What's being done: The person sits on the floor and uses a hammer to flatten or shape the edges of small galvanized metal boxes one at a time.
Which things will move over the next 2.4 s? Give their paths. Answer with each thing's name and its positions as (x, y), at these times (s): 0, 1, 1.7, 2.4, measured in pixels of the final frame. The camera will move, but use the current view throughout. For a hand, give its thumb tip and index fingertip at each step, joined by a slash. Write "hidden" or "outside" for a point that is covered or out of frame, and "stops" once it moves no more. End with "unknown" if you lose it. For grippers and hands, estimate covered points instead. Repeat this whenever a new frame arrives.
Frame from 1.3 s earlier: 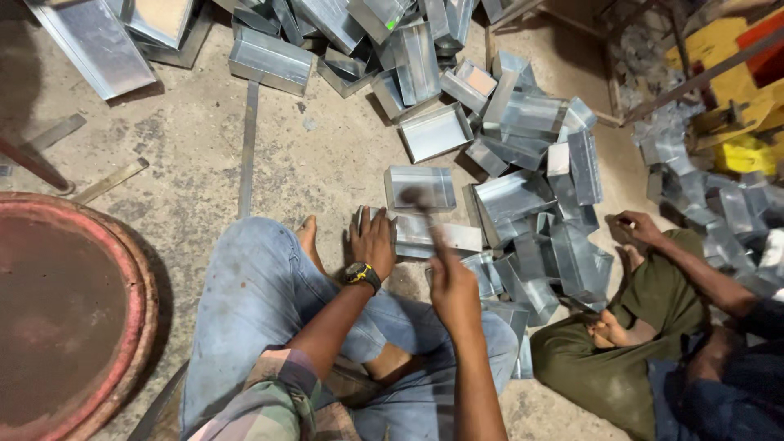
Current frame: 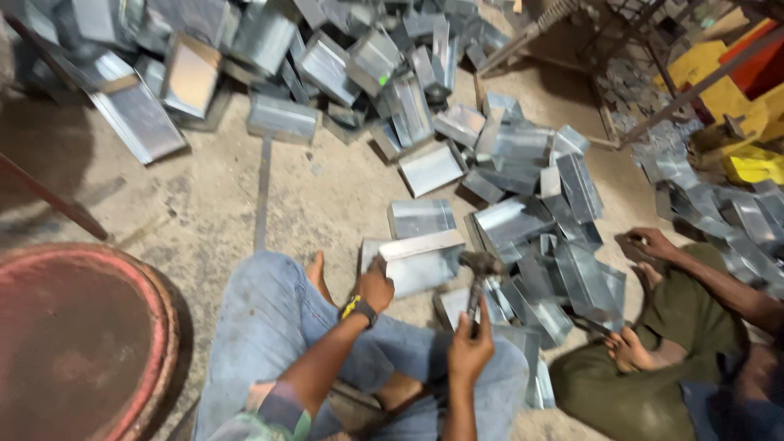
ball-peen hammer: (477, 287) (526, 311) (516, 303) (489, 301)
small galvanized metal box: (415, 263) (396, 278) stops
small galvanized metal box: (423, 218) (430, 221) (412, 230) (401, 254)
left hand: (385, 273)/(379, 264) (436, 246)/(429, 234) (391, 252)/(389, 253) (348, 272)/(341, 267)
right hand: (464, 312)/(483, 296) (501, 330)/(523, 322) (494, 321)/(519, 316) (476, 328)/(494, 312)

